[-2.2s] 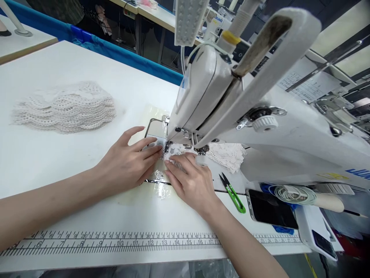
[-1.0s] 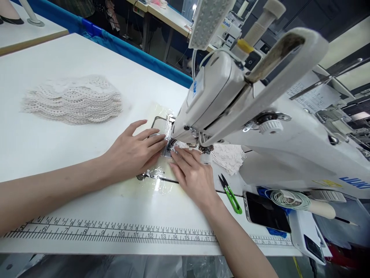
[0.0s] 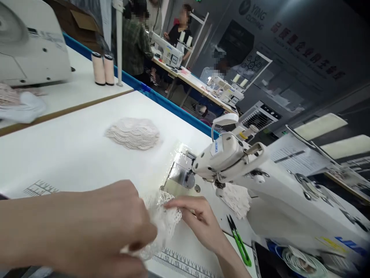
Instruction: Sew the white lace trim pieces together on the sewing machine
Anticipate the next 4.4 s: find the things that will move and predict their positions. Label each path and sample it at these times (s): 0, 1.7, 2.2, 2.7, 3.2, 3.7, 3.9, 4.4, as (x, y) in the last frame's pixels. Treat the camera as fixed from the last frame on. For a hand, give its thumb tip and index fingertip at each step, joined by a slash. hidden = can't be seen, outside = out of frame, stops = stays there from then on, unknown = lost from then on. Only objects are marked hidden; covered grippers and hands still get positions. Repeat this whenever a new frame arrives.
white lace piece: hidden hidden hidden (236, 192) (238, 193) (177, 216) (165, 231) (173, 216)
left hand: (146, 234)/(141, 235) (171, 187)/(175, 185) (177, 193)/(179, 189) (175, 192)/(176, 190) (174, 191)/(175, 190) (179, 197)/(175, 187) (177, 206)/(169, 202) (178, 194)/(169, 191)
right hand: (175, 205)/(161, 204) (225, 197)/(221, 195) (221, 188)/(217, 190) (222, 186)/(217, 189) (222, 185)/(218, 187) (176, 230)/(171, 232) (168, 239)/(164, 243) (183, 201)/(185, 203)

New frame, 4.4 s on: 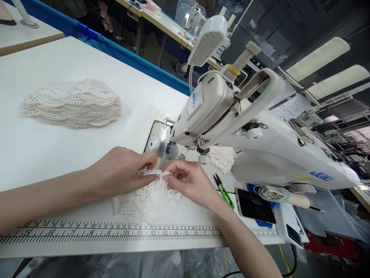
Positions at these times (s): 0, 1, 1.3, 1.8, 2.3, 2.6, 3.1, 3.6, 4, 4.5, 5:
white lace piece: (151, 196) (157, 201) (152, 205) (159, 205) (165, 192) (170, 181) (166, 180) (165, 177) (165, 176) (166, 174) (166, 168)
left hand: (155, 172)/(144, 171) (154, 176)/(149, 185) (156, 178)/(168, 178) (155, 175)/(151, 181) (159, 180)/(162, 176) (162, 176)/(168, 169) (163, 169)/(172, 166) (163, 167)/(170, 162) (164, 165)/(168, 160) (164, 164)/(170, 159) (163, 169)/(166, 166)
right hand: (162, 177)/(165, 179) (168, 179)/(160, 184) (165, 187)/(165, 193) (166, 177)/(163, 184) (167, 161)/(161, 161) (189, 158)/(189, 155) (184, 167)/(173, 155) (178, 166)/(172, 155) (179, 165)/(172, 154) (179, 165)/(171, 153) (173, 171)/(170, 167)

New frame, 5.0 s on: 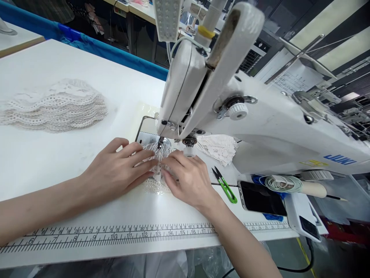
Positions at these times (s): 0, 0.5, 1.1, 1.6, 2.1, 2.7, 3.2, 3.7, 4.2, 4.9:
white lace piece: (157, 165) (159, 157) (163, 156) (158, 164) (160, 159) (159, 153) (162, 149) stops
left hand: (151, 166)/(156, 162) (148, 163)/(142, 172) (159, 155)/(141, 168) (144, 172)/(158, 169) (145, 169)/(159, 165) (149, 156)/(161, 154) (156, 146)/(155, 156) (160, 154)/(159, 150) (158, 153)/(156, 153) (154, 162)/(160, 160)
right hand: (165, 167)/(163, 164) (166, 166)/(164, 166) (170, 160)/(163, 157) (169, 173)/(160, 172) (172, 170)/(159, 169) (168, 158)/(161, 152) (164, 151)/(161, 150) (168, 147)/(160, 150) (168, 147)/(164, 152) (166, 158)/(159, 160)

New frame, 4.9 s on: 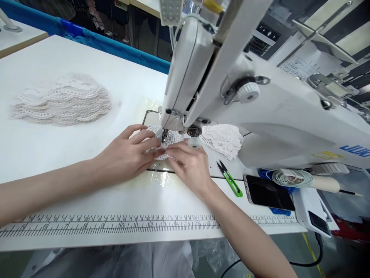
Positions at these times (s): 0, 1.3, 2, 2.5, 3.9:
white lace piece: (165, 143) (163, 135) (161, 131) (158, 127) (160, 162)
left hand: (158, 155)/(164, 153) (157, 156)/(164, 148) (157, 156)/(162, 148) (159, 152)/(163, 144) (158, 156)/(162, 148)
right hand: (170, 152)/(163, 154) (167, 152)/(163, 146) (166, 154)/(164, 146) (166, 152)/(165, 144) (171, 153)/(166, 147)

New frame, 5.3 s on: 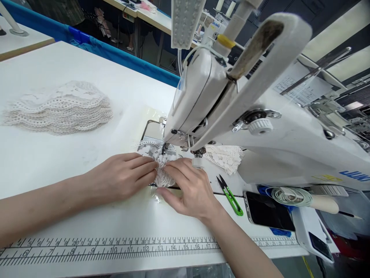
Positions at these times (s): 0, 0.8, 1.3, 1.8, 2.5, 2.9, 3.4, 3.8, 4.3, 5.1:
white lace piece: (161, 164) (161, 161) (161, 156) (159, 151) (159, 144) (159, 138) (156, 134) (145, 201) (149, 200) (149, 209)
left hand: (151, 176)/(156, 174) (151, 169)/(161, 166) (150, 165)/(159, 161) (155, 174)/(161, 166) (156, 170)/(160, 161) (158, 166)/(161, 152) (157, 161)/(156, 147) (153, 175)/(148, 172) (154, 162)/(152, 166) (148, 172)/(151, 180)
right hand: (158, 184)/(161, 170) (170, 174)/(159, 172) (167, 170)/(158, 168) (168, 170)/(160, 168) (164, 169)/(163, 163) (164, 165)/(165, 156) (172, 165)/(164, 159) (168, 186)/(158, 201) (166, 184)/(163, 185) (165, 177)/(160, 171)

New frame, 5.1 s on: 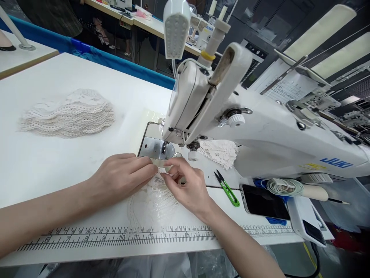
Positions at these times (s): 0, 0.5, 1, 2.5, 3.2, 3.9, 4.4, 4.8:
white lace piece: (153, 199) (153, 199) (155, 201) (166, 188) (168, 172) (170, 168) (170, 160) (171, 153)
left hand: (151, 166)/(153, 174) (152, 169)/(154, 175) (153, 168)/(154, 170) (156, 167)/(165, 162) (159, 168)/(165, 161) (162, 168)/(164, 156) (158, 165)/(165, 160) (165, 150)/(163, 154)
right hand: (166, 172)/(161, 166) (168, 175)/(159, 172) (166, 175)/(161, 177) (166, 165)/(166, 156) (166, 160)/(168, 150) (171, 156)/(169, 146) (165, 171)/(166, 165) (172, 158)/(169, 156)

